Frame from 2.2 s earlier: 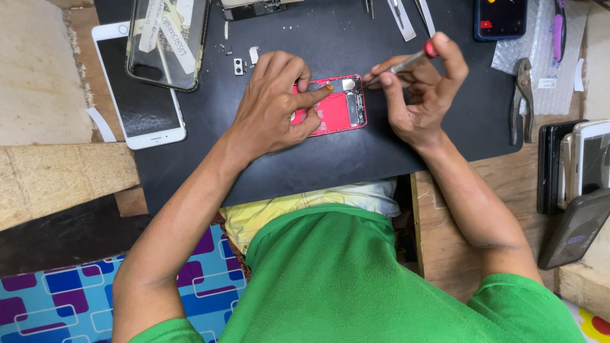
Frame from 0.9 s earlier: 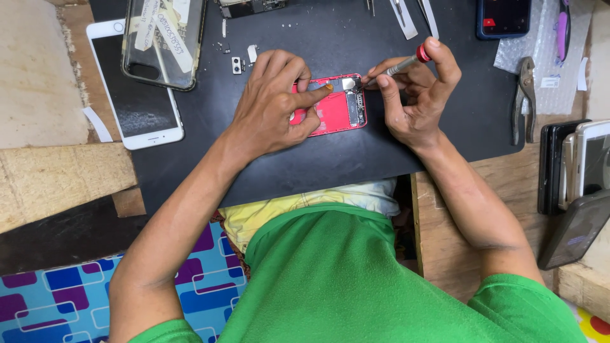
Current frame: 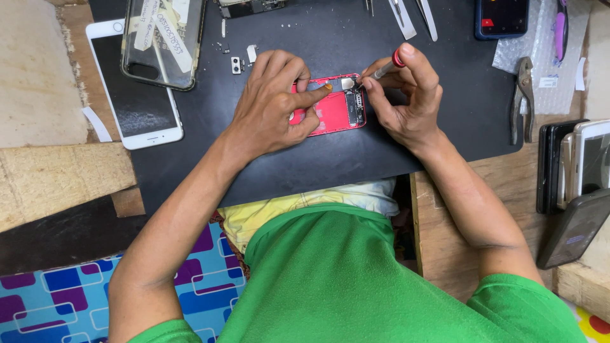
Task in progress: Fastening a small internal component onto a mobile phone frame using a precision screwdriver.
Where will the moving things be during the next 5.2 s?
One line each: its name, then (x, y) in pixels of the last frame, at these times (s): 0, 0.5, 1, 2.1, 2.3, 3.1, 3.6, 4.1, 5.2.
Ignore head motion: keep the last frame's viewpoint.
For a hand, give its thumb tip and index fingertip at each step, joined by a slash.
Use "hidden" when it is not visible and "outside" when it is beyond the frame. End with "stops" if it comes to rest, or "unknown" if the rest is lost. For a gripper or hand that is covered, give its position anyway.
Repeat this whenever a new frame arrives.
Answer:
silver precision screwdriver with red cap: (381, 71) (421, 47) outside outside outside (415, 4) (404, 53) (401, 54) (388, 65)
right hand: (368, 79)/(405, 51) (405, 53)/(476, 11) outside outside outside (404, 8)/outside (388, 60)/(440, 29) (387, 60)/(435, 31) (372, 71)/(414, 52)

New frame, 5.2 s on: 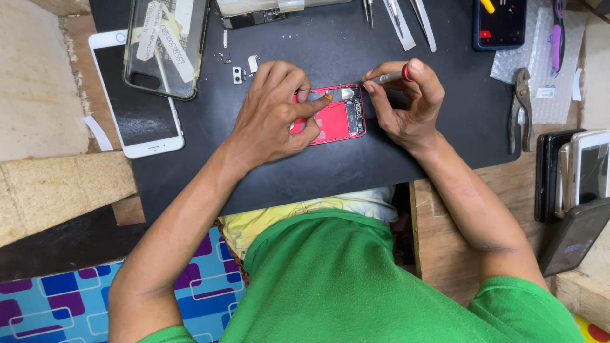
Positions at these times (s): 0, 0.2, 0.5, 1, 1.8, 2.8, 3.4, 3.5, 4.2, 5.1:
silver precision screwdriver with red cap: (387, 78) (387, 76) (385, 77) (385, 72) (386, 67) (441, 34) outside outside (392, 0) outside
right hand: (371, 84)/(412, 67) (372, 82)/(414, 62) (367, 81)/(408, 67) (361, 76)/(406, 56) (371, 72)/(409, 48) (434, 28)/(502, 6) outside outside outside (369, 14)/outside

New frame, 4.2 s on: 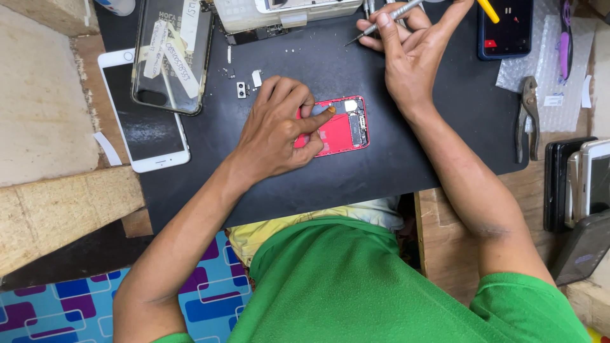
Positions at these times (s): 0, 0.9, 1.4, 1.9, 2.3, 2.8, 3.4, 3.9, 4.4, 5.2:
silver precision screwdriver with red cap: (394, 15) (391, 15) (395, 15) (395, 18) (384, 38) (398, 32) (395, 31) (392, 26) (401, 21) (403, 21)
right hand: (384, 11)/outside (371, 30)/outside (378, 20)/outside (376, 26)/outside (366, 49)/(411, 16) (379, 37)/(436, 2) (373, 39)/outside (371, 44)/outside (384, 30)/outside (389, 28)/outside

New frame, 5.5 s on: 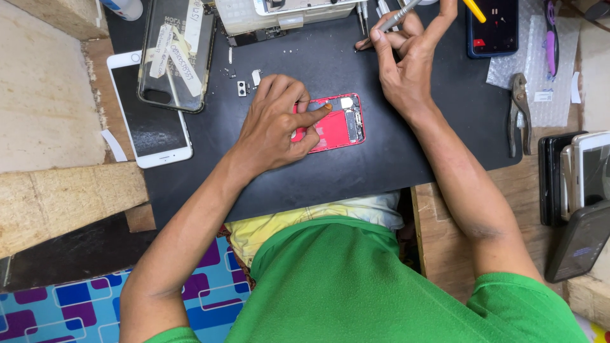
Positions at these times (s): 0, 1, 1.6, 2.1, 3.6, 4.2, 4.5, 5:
silver precision screwdriver with red cap: (393, 20) (391, 21) (403, 21) (371, 76) (361, 82) stops
right hand: (380, 29)/outside (378, 29)/outside (404, 18)/outside (355, 86)/(403, 48) (346, 90)/(384, 62) (346, 90)/(381, 62) (345, 91)/(380, 64) (343, 96)/(377, 65)

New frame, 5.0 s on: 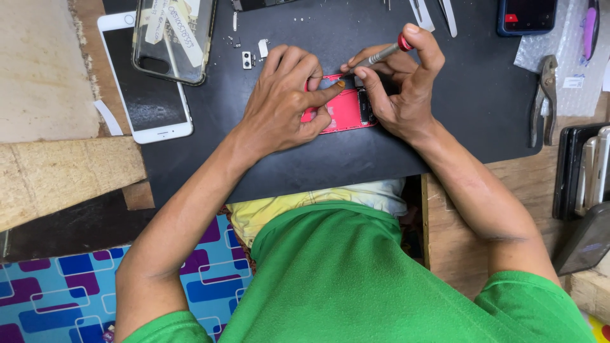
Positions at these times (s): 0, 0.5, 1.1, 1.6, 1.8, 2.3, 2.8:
silver precision screwdriver with red cap: (378, 57) (363, 57) (355, 60) (354, 55) (360, 56) outside outside
right hand: (359, 70)/(404, 34) (354, 66)/(378, 34) (340, 63)/(366, 35) (339, 61)/(366, 29) (348, 65)/(372, 35) outside outside

